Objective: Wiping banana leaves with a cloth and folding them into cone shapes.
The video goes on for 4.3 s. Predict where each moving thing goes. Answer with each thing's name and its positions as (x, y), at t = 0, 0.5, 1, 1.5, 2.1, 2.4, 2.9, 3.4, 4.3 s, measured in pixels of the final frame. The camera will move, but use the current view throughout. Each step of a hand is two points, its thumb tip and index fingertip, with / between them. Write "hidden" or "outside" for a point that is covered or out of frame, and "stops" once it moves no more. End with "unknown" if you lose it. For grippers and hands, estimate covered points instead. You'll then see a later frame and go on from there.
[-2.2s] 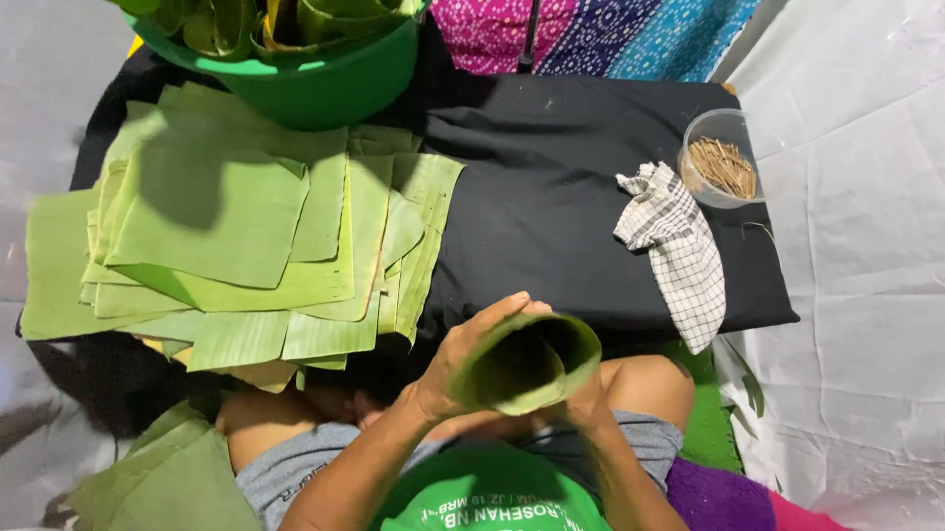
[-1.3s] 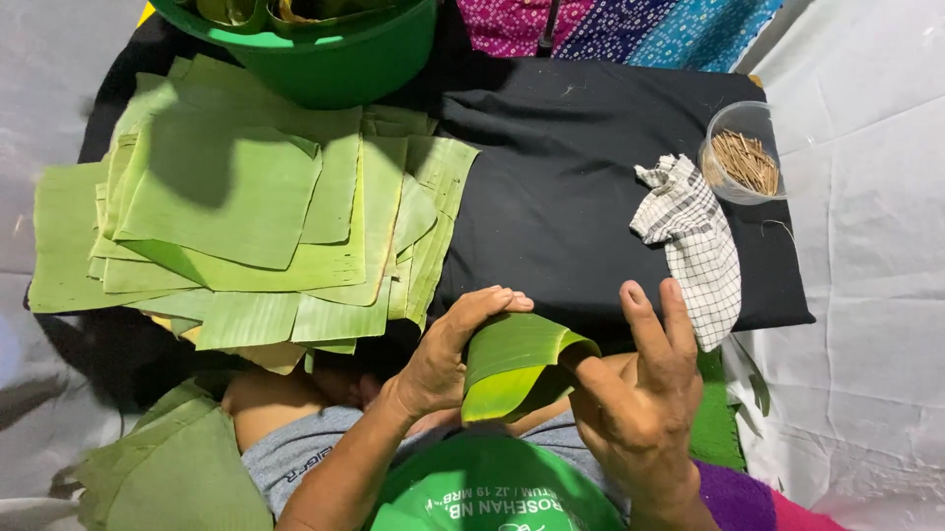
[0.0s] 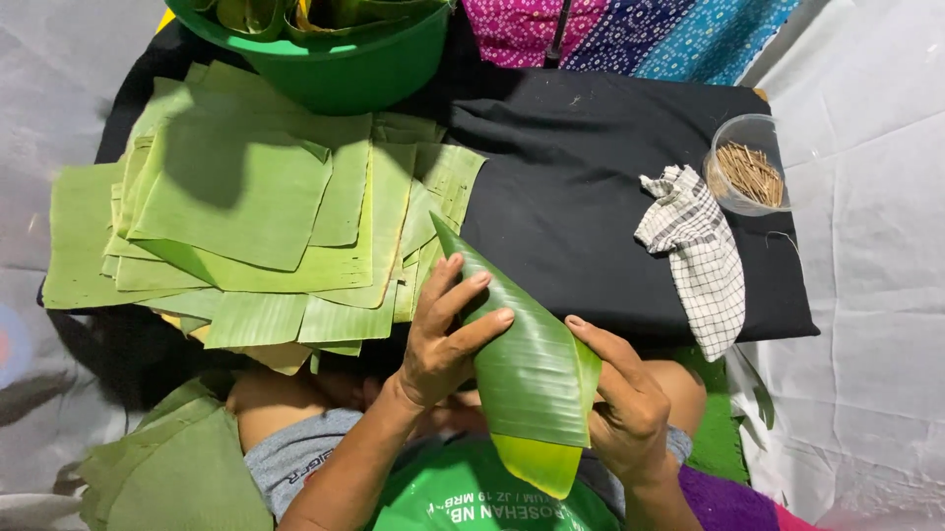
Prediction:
rolled banana leaf cone: (524, 361) (531, 346) (574, 319) (507, 326) (525, 299) (517, 299) (494, 292) (309, 40) outside
left hand: (509, 331)/(510, 315) (514, 359)/(512, 297) (525, 354)/(499, 296) (524, 358)/(500, 285) (507, 354)/(510, 308) (505, 351)/(506, 302) (463, 360)/(433, 253) (294, 139)/outside outside
right hand: (547, 387)/(563, 352) (552, 390)/(610, 341) (541, 355)/(577, 322) (511, 380)/(554, 296) (542, 344)/(555, 292) (540, 348)/(548, 294) (516, 340)/(525, 267) (352, 135)/(354, 19) outside

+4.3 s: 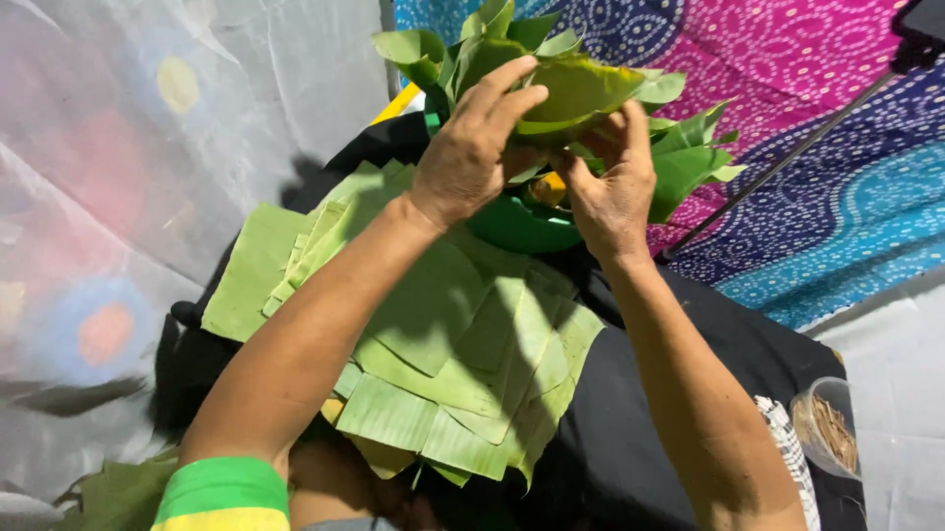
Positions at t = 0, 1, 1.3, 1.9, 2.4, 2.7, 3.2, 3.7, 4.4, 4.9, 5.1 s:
rolled banana leaf cone: (573, 103) (536, 153) stops
rectangular banana leaf piece: (433, 307) (433, 307) (433, 307) (397, 264) (424, 293) (466, 327) (589, 430) (688, 468) (665, 455) (642, 453) (639, 449)
left hand: (534, 146)/(542, 89) (337, 215)/(332, 194) (337, 225)/(339, 198) (361, 256)/(340, 209) (385, 250)/(363, 202) (406, 263)/(405, 242) (520, 352)/(519, 322) (615, 401)/(638, 379) (626, 407)/(632, 383) (613, 398)/(640, 405) (613, 396)/(631, 402)
right hand: (553, 158)/(599, 97) (485, 291)/(515, 274) (472, 290)/(506, 275) (455, 288)/(463, 276) (501, 293)/(509, 282) (542, 313)/(545, 304) (629, 423)/(635, 400) (691, 475)/(706, 446) (696, 482)/(677, 461) (664, 490)/(653, 477) (668, 500)/(695, 473)

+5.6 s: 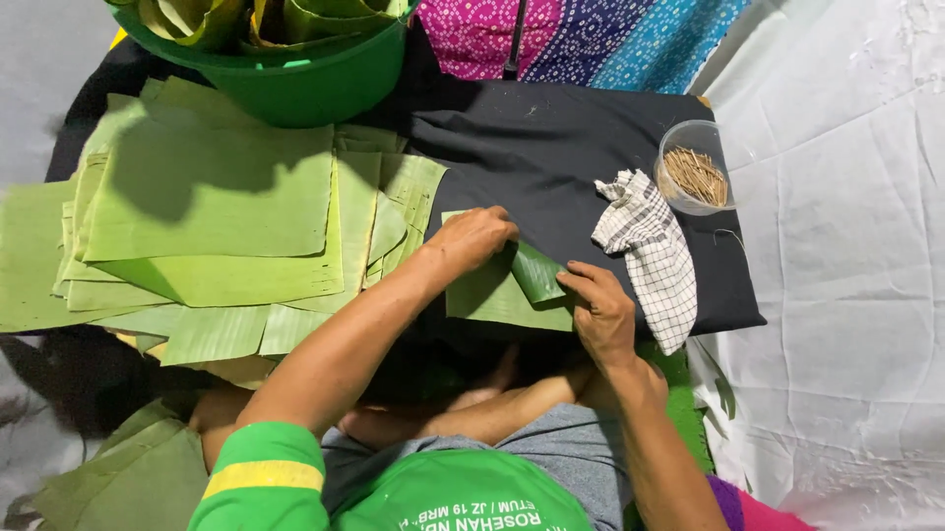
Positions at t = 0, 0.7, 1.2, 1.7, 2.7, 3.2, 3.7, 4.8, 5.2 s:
rectangular banana leaf piece: (509, 282) (524, 274) (535, 275) (557, 262) (520, 264) (548, 234) stops
white checkered cloth: (650, 252) (650, 252) (650, 252) (650, 252) (524, 237) (485, 257) (566, 232) (632, 212) (484, 252)
left hand: (499, 244)/(507, 243) (493, 245)/(498, 241) (497, 245)/(514, 225) (506, 233)/(501, 187) (489, 305)/(493, 296) (497, 320)/(501, 286) (501, 315)/(503, 278) (503, 316)/(506, 279) (499, 317)/(502, 291)
right hand: (582, 284)/(557, 274) (599, 257)/(574, 256) (598, 239)/(577, 243) (627, 238)/(634, 221) (548, 225)/(541, 204) (472, 261)/(473, 229) (547, 219)/(560, 191) (663, 189)/(665, 173) (470, 264)/(469, 238)

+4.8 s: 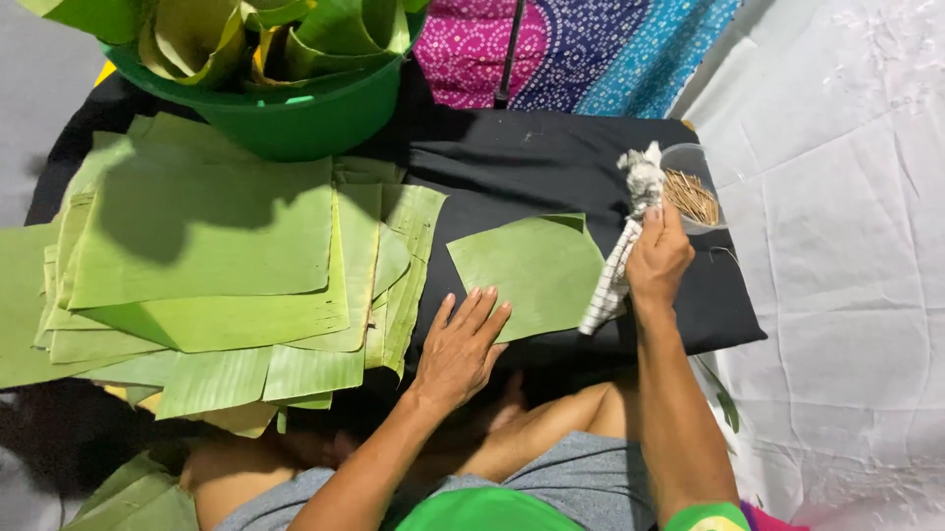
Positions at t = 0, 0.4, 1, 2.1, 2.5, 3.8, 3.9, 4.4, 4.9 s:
rectangular banana leaf piece: (529, 276) (529, 276) (529, 276) (584, 290) (670, 260) (536, 259) (535, 260) (555, 254) (528, 264)
white checkered cloth: (628, 232) (485, 278) (575, 258) (613, 274) (805, 264) (565, 250) (576, 252) (490, 255) (572, 247)
left hand: (507, 341)/(508, 304) (502, 342)/(504, 316) (508, 343)/(509, 304) (509, 332)/(515, 309) (495, 226)/(509, 208) (463, 253)/(461, 244) (464, 254)/(463, 248) (458, 260)/(464, 257) (462, 258)/(465, 261)
right hand: (656, 209)/(656, 192) (471, 291)/(467, 265) (569, 238)/(566, 224) (616, 240)/(607, 226) (827, 263)/(835, 239) (556, 228)/(558, 209) (578, 230)/(565, 213) (476, 263)/(470, 238) (579, 221)/(561, 206)

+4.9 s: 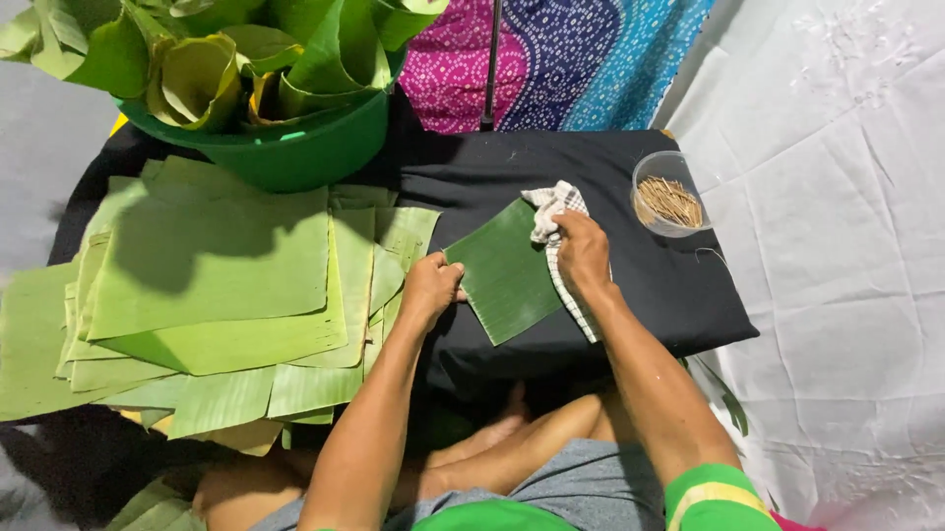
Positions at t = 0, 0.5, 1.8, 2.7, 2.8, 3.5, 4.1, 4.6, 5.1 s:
rectangular banana leaf piece: (514, 270) (542, 259) (537, 288) (518, 302) (516, 301) (517, 311) (539, 313) (533, 248) (526, 271)
white checkered cloth: (561, 254) (496, 255) (636, 275) stops
left hand: (457, 270)/(461, 273) (459, 271)/(464, 271) (469, 304)/(493, 302) (493, 284)/(502, 279) (495, 277)/(499, 271) (503, 260)/(519, 265) (513, 284)/(527, 268) (500, 260)/(500, 239) (501, 295)/(484, 264)
right hand: (569, 229)/(551, 216) (478, 265)/(475, 243) (654, 245)/(599, 243) (578, 305)/(550, 292) (572, 307)/(548, 298) (589, 321)/(573, 288) (578, 278)/(570, 285) (581, 316)/(582, 293) (562, 292)/(563, 279)

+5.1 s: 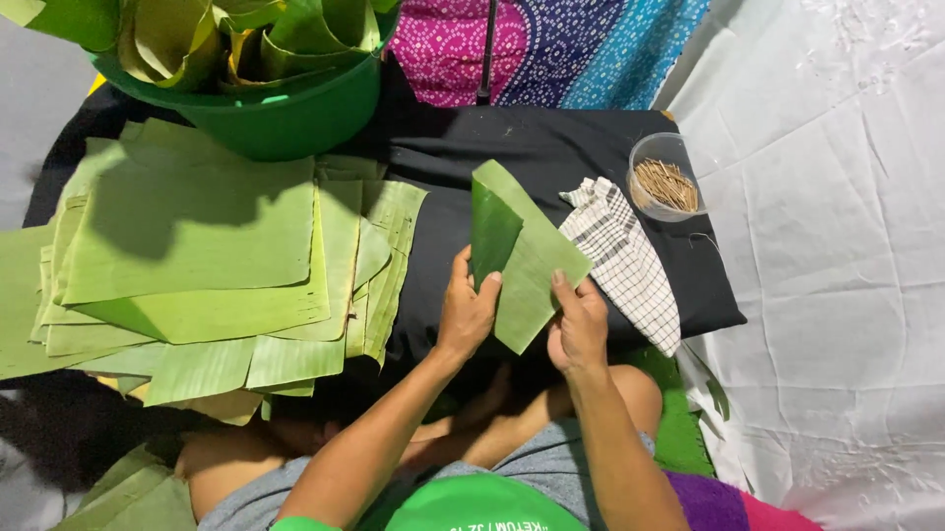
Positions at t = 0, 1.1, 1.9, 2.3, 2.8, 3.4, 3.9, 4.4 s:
rectangular banana leaf piece: (521, 254) (528, 284) (528, 312) (498, 328) (493, 298) (515, 290) (515, 285) (482, 281)
left hand: (495, 276)/(480, 245) (512, 325)/(528, 320) (463, 272)/(475, 224) (465, 278)/(473, 224) (464, 267)/(466, 222) (476, 270)/(450, 233) (477, 287)/(455, 239) (451, 262)/(435, 243)
right hand: (556, 275)/(559, 262) (532, 282)/(534, 253) (571, 307)/(522, 301) (496, 382)/(499, 280) (522, 317)/(507, 283) (501, 286)/(488, 262) (504, 288)/(487, 266) (512, 293)/(511, 279)

